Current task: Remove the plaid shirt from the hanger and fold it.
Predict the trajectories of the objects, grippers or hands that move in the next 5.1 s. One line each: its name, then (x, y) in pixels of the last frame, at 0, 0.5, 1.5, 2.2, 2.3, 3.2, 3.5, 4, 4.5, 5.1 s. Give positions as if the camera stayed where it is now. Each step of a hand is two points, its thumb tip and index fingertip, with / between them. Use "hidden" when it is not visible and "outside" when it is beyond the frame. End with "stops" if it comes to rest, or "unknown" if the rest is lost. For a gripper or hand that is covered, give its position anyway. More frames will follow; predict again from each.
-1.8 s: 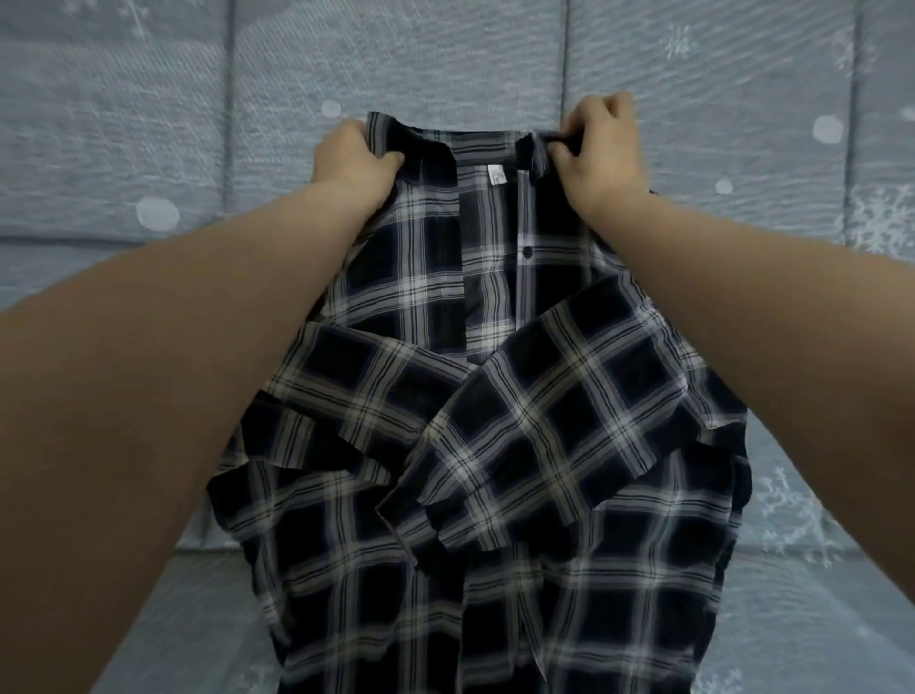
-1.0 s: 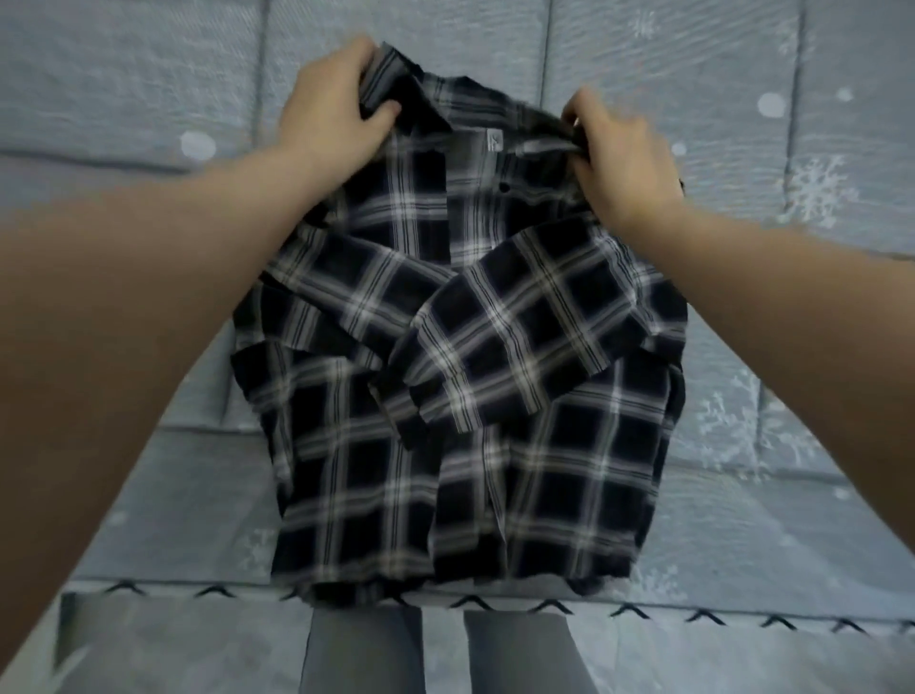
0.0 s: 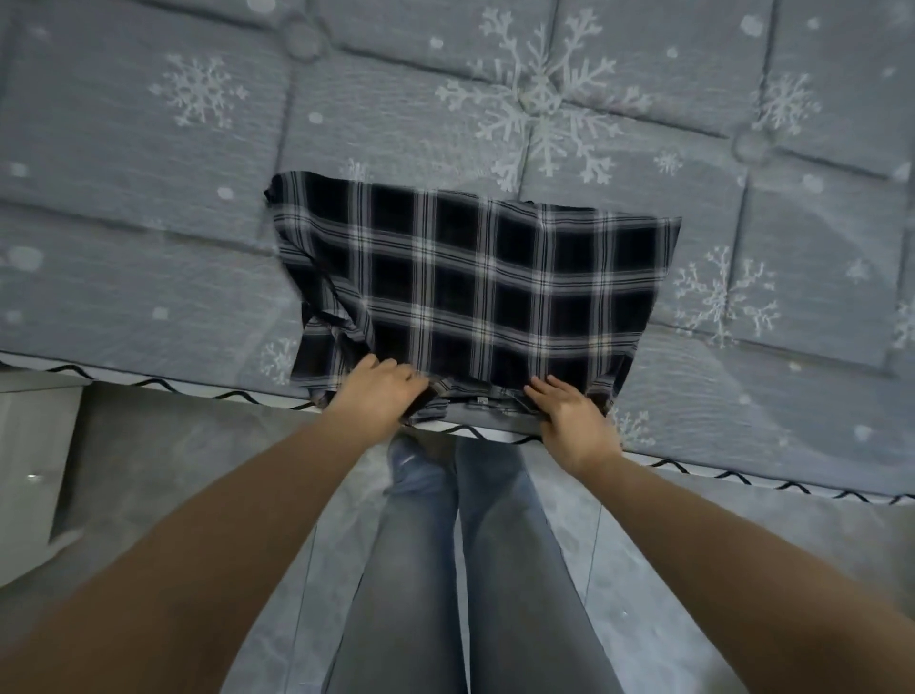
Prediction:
black and white plaid shirt: (472, 301) (464, 301) (463, 306) (468, 298) (473, 297) (405, 309) (383, 298) (377, 292) (375, 292) (366, 296)
left hand: (399, 411)/(423, 378) (405, 268)/(392, 219) (599, 370)/(576, 334) (588, 389)/(584, 365) (589, 376)/(584, 367) (434, 382)/(420, 364) (366, 385)/(371, 376) (295, 361)/(305, 357) (273, 360)/(283, 368) (312, 361)/(301, 365)
right hand: (545, 423)/(526, 385) (501, 281)/(509, 227) (616, 257)/(622, 222) (642, 243)/(645, 238) (641, 237)/(643, 231) (449, 162)/(442, 189) (397, 201)/(378, 194) (321, 194)/(329, 195) (309, 186)/(321, 189) (289, 180)/(304, 187)

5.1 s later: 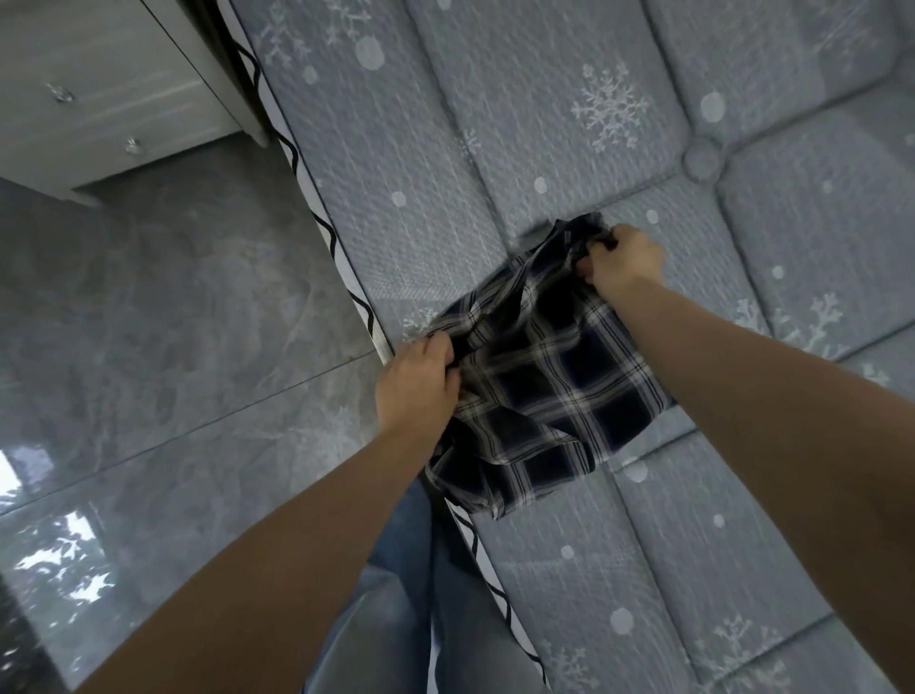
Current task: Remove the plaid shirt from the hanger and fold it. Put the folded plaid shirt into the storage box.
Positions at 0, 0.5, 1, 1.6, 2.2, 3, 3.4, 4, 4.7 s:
black and white plaid shirt: (543, 375) (535, 371) (553, 393) outside hidden hidden hidden hidden hidden
left hand: (452, 367)/(444, 361) (468, 355)/(419, 340) (477, 383)/(456, 350) (740, 511)/(769, 449) unknown
right hand: (597, 240)/(595, 251) (560, 257)/(596, 208) (629, 292)/(637, 274) outside unknown

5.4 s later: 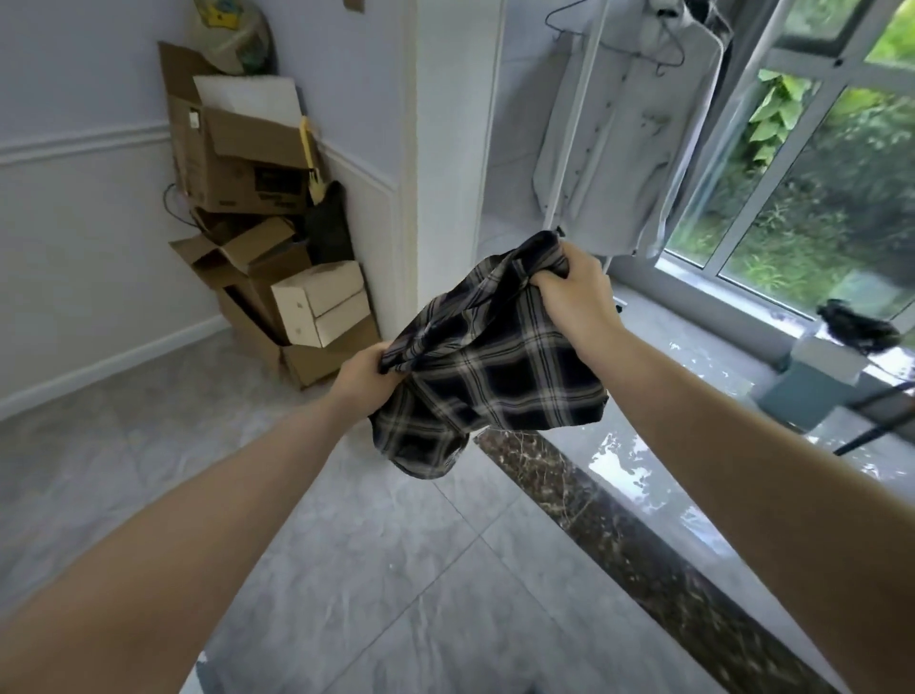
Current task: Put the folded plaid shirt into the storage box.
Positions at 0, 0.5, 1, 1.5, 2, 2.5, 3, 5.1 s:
black and white plaid shirt: (489, 358) (611, 342) (589, 319) (542, 266) (525, 279) (501, 290) (484, 318) (480, 389)
left hand: (410, 362)/(416, 356) (544, 354)/(540, 355) (531, 320)/(531, 320) (500, 267)/(500, 270) (488, 277)/(488, 275) (473, 295)/(468, 295) (459, 328)/(459, 323) (455, 386)/(453, 390)
right hand: (543, 274)/(533, 274) (674, 259)/(663, 263) (639, 248)/(632, 250) (583, 226)/(581, 221) (558, 246)/(558, 247) (526, 266)/(521, 263) (506, 304)/(502, 304) (490, 369)/(491, 369)

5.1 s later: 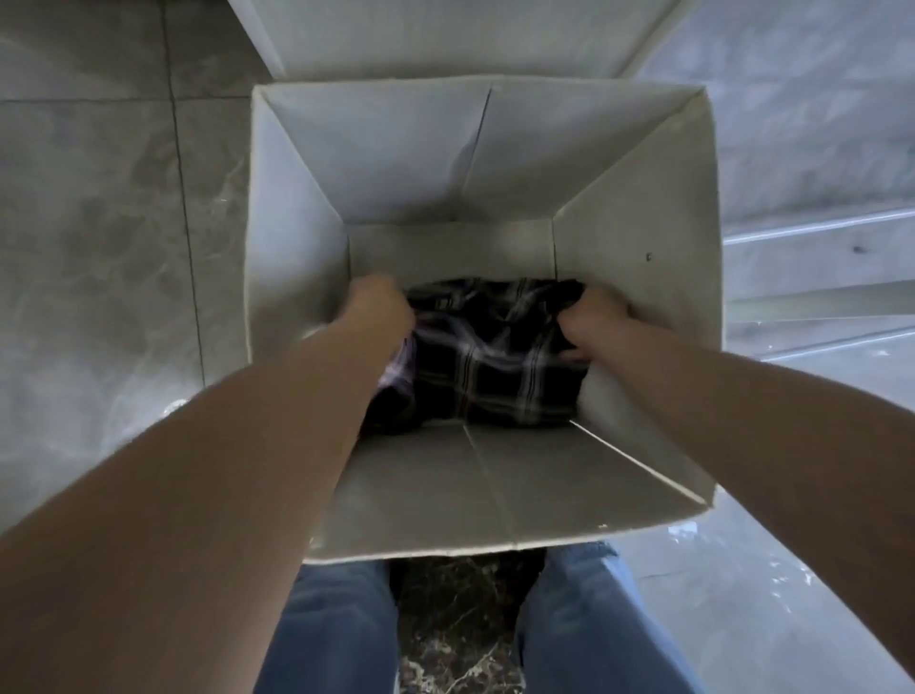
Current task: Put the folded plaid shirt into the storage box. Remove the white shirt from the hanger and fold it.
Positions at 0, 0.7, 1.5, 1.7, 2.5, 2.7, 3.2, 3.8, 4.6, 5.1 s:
black and white plaid shirt: (479, 355) (459, 315) (456, 326) (453, 325) (454, 329) (465, 331) stops
left hand: (396, 310)/(391, 309) (394, 367)/(394, 353) (378, 314)/(346, 292) (385, 312)/(361, 287) (395, 382)/(345, 363) (398, 390)/(365, 363) (230, 441)/(178, 513) unknown
right hand: (557, 316)/(562, 315) (526, 392)/(500, 355) (469, 313)/(473, 270) (482, 296)/(485, 265) (518, 394)/(517, 391) (502, 395)/(495, 388) (656, 445)/(688, 375) unknown

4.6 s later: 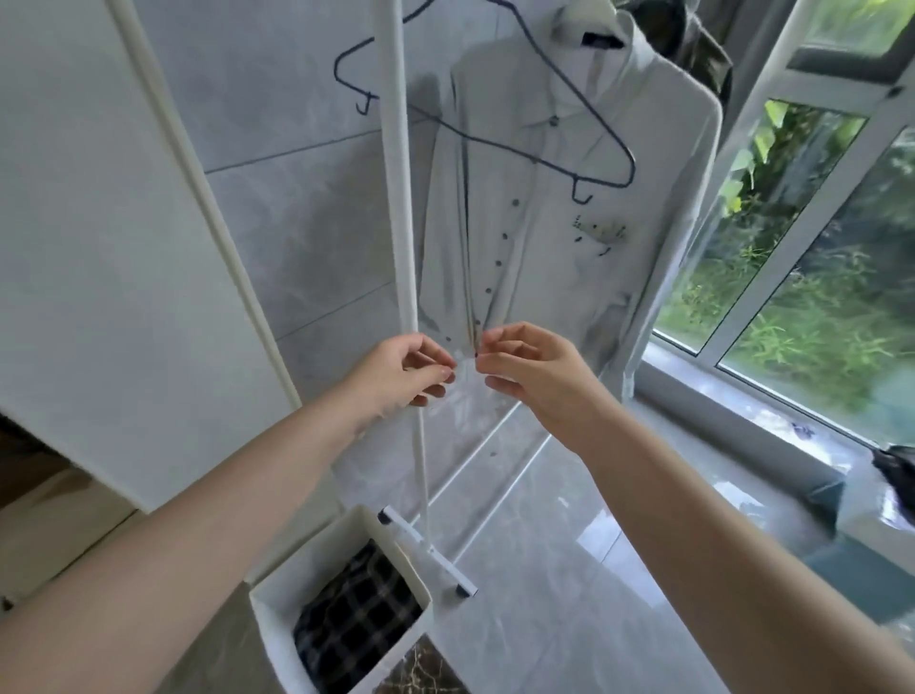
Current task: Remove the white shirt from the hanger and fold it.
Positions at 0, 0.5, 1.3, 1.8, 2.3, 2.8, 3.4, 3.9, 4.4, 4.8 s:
white button-up shirt: (565, 215) (565, 215) (565, 215) (565, 215) (555, 236) (546, 236) (618, 278) (691, 325) (686, 326) (676, 330)
white plastic hanger: (589, 26) (589, 26) (589, 26) (589, 26) (590, 10) outside (717, 36) (803, 105) (796, 137) (787, 145)
left hand: (448, 369)/(449, 365) (623, 307)/(632, 306) (611, 217)/(622, 216) (616, 194)/(627, 196) (645, 220)/(664, 221) (688, 247)/(707, 251) (759, 241)/(777, 218) (803, 214)/(809, 219) (868, 244)/(854, 234) (875, 247)/(860, 240)
right hand: (477, 366)/(482, 344) (680, 296)/(682, 291) (688, 163)/(679, 156) (678, 133)/(670, 133) (684, 67)/(669, 40) (694, 48)/(674, 54) (812, 91)/(806, 127) outside/(896, 161) (905, 148)/(888, 178) (911, 153)/(876, 188)

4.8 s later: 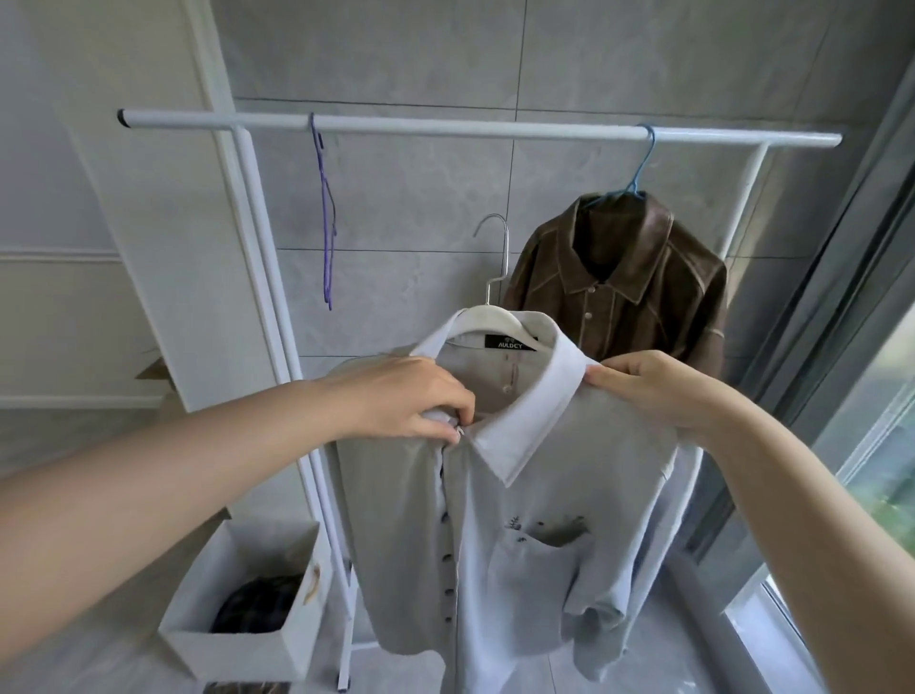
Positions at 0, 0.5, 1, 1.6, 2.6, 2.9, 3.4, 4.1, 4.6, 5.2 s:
white button-up shirt: (508, 501) (498, 502) (507, 497) (499, 465) (410, 502) (405, 511) (377, 516) (335, 536) (315, 518) (353, 506)
white plastic hanger: (490, 322) (495, 309) (493, 302) (504, 272) (471, 349) (460, 361) (469, 381) (494, 371) (456, 283) (469, 197)
left hand: (464, 436)/(464, 425) (440, 379)/(446, 382) (437, 364)/(435, 359) (437, 330)/(416, 260) (426, 324)/(375, 324) (416, 352)/(368, 342) (390, 346)/(393, 354) (277, 377)/(278, 384) (300, 372)/(307, 385) (337, 362)/(341, 369)
right hand: (572, 367)/(579, 401) (572, 361)/(577, 397) (574, 359)/(580, 396) (582, 334)/(610, 395) (612, 443)/(583, 410) (575, 449)/(551, 440) (551, 410)/(577, 448) (568, 400)/(597, 447) (487, 324)/(484, 352) (489, 224)/(484, 238)

